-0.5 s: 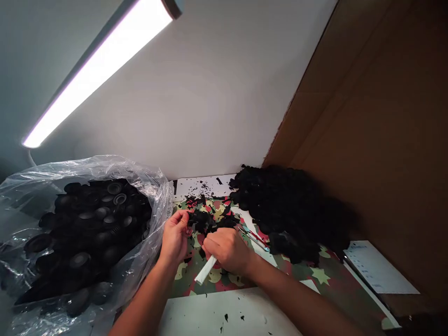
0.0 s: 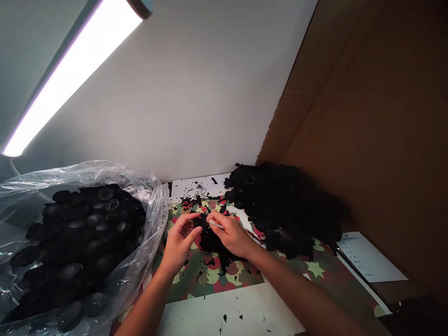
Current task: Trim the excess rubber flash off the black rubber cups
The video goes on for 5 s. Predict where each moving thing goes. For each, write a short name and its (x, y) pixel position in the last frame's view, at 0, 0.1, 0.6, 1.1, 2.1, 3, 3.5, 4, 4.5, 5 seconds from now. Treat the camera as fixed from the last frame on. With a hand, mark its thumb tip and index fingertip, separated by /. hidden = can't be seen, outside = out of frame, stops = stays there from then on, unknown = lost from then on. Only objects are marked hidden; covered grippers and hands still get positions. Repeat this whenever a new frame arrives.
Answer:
white trimming tool: (216, 224) (216, 228) (207, 239) (222, 228) hidden (223, 215) (222, 225) (223, 228) (227, 221) (209, 216)
black rubber cup: (199, 222) (200, 223) (189, 219) (190, 225) (198, 229) (194, 231) (199, 228) (198, 229) (192, 225) hidden
left hand: (202, 226)/(200, 216) (203, 228)/(203, 218) (182, 218)/(185, 215) (185, 222)/(193, 219) (199, 230)/(198, 226) (199, 233)/(194, 224) (203, 237)/(189, 216) (199, 236)/(185, 215) (190, 231)/(188, 225) (168, 228)/(175, 218)
right hand: (210, 222)/(210, 230) (205, 224)/(210, 230) (201, 235)/(208, 244) (213, 218)/(211, 228) (204, 226)/(201, 228) (212, 221)/(218, 224) (204, 232)/(205, 234) (205, 229)/(206, 237) (208, 221)/(207, 230) (205, 218)/(202, 217)

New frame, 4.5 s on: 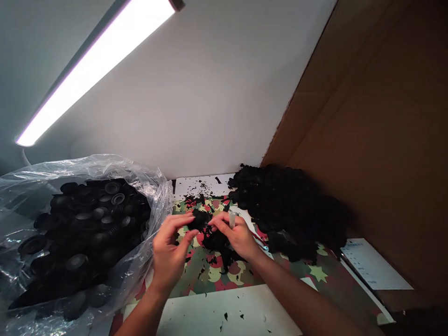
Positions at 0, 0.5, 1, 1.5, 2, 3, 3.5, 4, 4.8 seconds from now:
white trimming tool: (232, 219) (212, 214) (212, 209) (213, 214) (203, 226) (218, 227) (217, 217) (215, 230) (208, 235)
black rubber cup: hidden hidden (200, 218) (199, 220) (200, 231) (194, 215) (203, 220) (201, 221) (196, 228)
left hand: (195, 227)/(193, 221) (173, 223)/(180, 214) (201, 223)/(198, 216) (197, 218)/(196, 217) (205, 232)/(208, 227) (196, 216)/(196, 208) (202, 225)/(201, 213) (205, 225)/(201, 220) (204, 226)/(203, 231)
right hand: (213, 218)/(211, 227) (208, 216)/(205, 215) (204, 216)/(205, 218) (202, 215)/(198, 217) (208, 226)/(204, 229) (211, 219)/(214, 231) (206, 220)/(203, 215) (210, 222)/(203, 214) (203, 226)/(211, 237)

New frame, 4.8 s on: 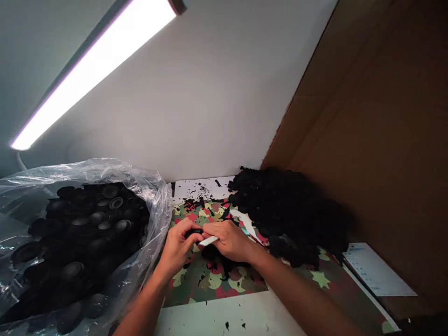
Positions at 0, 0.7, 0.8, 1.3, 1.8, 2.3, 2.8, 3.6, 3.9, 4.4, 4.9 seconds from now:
white trimming tool: (209, 241) (215, 227) (221, 222) (230, 221) (237, 211) (231, 222) (246, 215) (228, 225) (233, 213) (217, 229) (212, 226)
black rubber cup: (197, 233) (197, 223) (199, 224) (202, 227) (195, 225) (198, 231) hidden hidden hidden hidden hidden
black rubber cup: hidden hidden hidden hidden hidden hidden hidden (215, 233) (206, 225) (203, 231) (200, 227)
left hand: (205, 232)/(204, 237) (201, 229)/(197, 218) (205, 230)/(198, 219) (205, 233)/(199, 224) (190, 219)/(197, 226) (195, 226)/(201, 225) (135, 229)/(144, 218) (219, 235)/(217, 234) (202, 221)/(199, 228) (202, 225)/(197, 236) (197, 221)/(192, 232)
right hand: (204, 231)/(212, 243) (210, 224)/(206, 223) (212, 220)/(210, 228) (209, 224)/(212, 233) (219, 210)/(219, 225) (211, 222)/(210, 225) (236, 215)/(237, 221) (222, 228)/(224, 232) (220, 216)/(217, 212) (204, 232)/(203, 229) (203, 234)/(205, 226)

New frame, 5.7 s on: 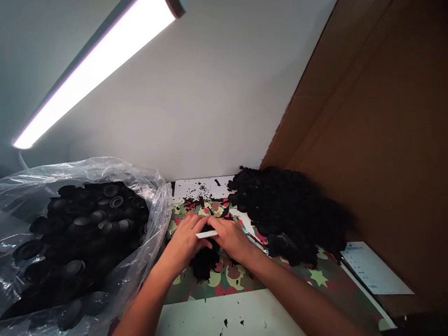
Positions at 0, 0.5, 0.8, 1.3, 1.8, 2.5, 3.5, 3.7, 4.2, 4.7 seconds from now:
white trimming tool: (207, 234) (210, 241) (209, 254) (218, 240) (246, 228) (240, 248) (237, 254) (234, 243) (226, 214) (248, 234)
left hand: (209, 240)/(213, 226) (203, 238)/(209, 235) (199, 220)/(198, 225) (204, 225)/(202, 215) (207, 228)/(204, 221) (210, 232)/(209, 228) (209, 232)/(209, 229) (211, 233)/(209, 225) (209, 231)/(205, 221) (208, 228)/(199, 224)
right hand: (207, 230)/(206, 230) (210, 232)/(215, 243) (203, 249)/(211, 260) (208, 231)/(211, 238) (233, 214)/(218, 228) (213, 235)/(215, 238) (212, 235)/(211, 243) (218, 220)/(214, 225) (215, 220)/(214, 236) (217, 222)/(219, 225)

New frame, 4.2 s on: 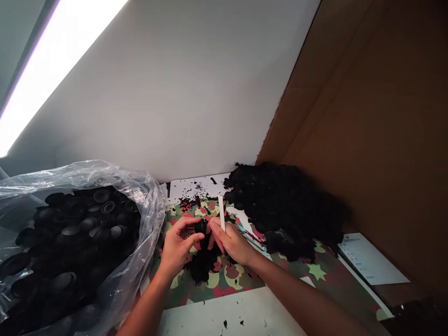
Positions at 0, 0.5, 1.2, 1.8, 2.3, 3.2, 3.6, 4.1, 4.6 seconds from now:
white trimming tool: (222, 215) (244, 235) (234, 252) (238, 246) (241, 221) (214, 272) (197, 261) (206, 260) (209, 273)
left hand: (205, 233)/(201, 222) (203, 230)/(194, 226) (208, 233)/(200, 231) (204, 232)/(198, 229) (198, 230)/(194, 224) (196, 222)/(192, 229) (193, 222)/(194, 227) (205, 237)/(205, 226) (201, 230)/(203, 237)
right hand: (211, 221)/(210, 238) (212, 224)/(215, 227) (208, 232)/(208, 241) (207, 234)/(209, 242) (223, 210)/(225, 218) (202, 238)/(193, 217) (196, 236)/(197, 236) (198, 235)/(208, 245) (201, 237)/(211, 251)

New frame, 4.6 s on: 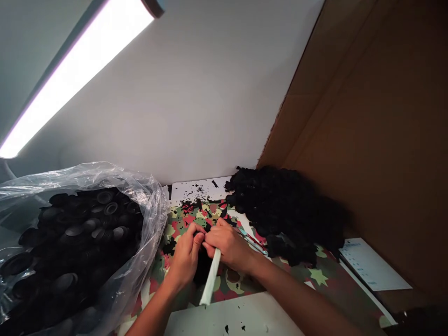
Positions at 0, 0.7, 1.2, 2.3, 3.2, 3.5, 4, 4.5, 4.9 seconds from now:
white trimming tool: (211, 275) (216, 256) (240, 240) (228, 223) (243, 220) (248, 215) (244, 237) (243, 241) (232, 237)
black rubber cup: (201, 235) (188, 223) (193, 229) (201, 229) (162, 227) (106, 237) (97, 242) (107, 247) hidden
left hand: (204, 231)/(206, 239) (181, 218)/(192, 216) (194, 227)/(195, 222) (205, 233)/(201, 223) (164, 237)/(171, 224) (105, 240)/(111, 230) (95, 244)/(85, 234) (99, 251)/(95, 237) (140, 227)/(145, 214)
right hand: (203, 239)/(213, 253) (206, 231)/(214, 244) (219, 220)/(210, 230) (211, 221)/(214, 235) (230, 212)/(216, 225) (239, 207)/(223, 226) (220, 226)/(220, 235) (216, 229)/(218, 239) (213, 226)/(216, 230)

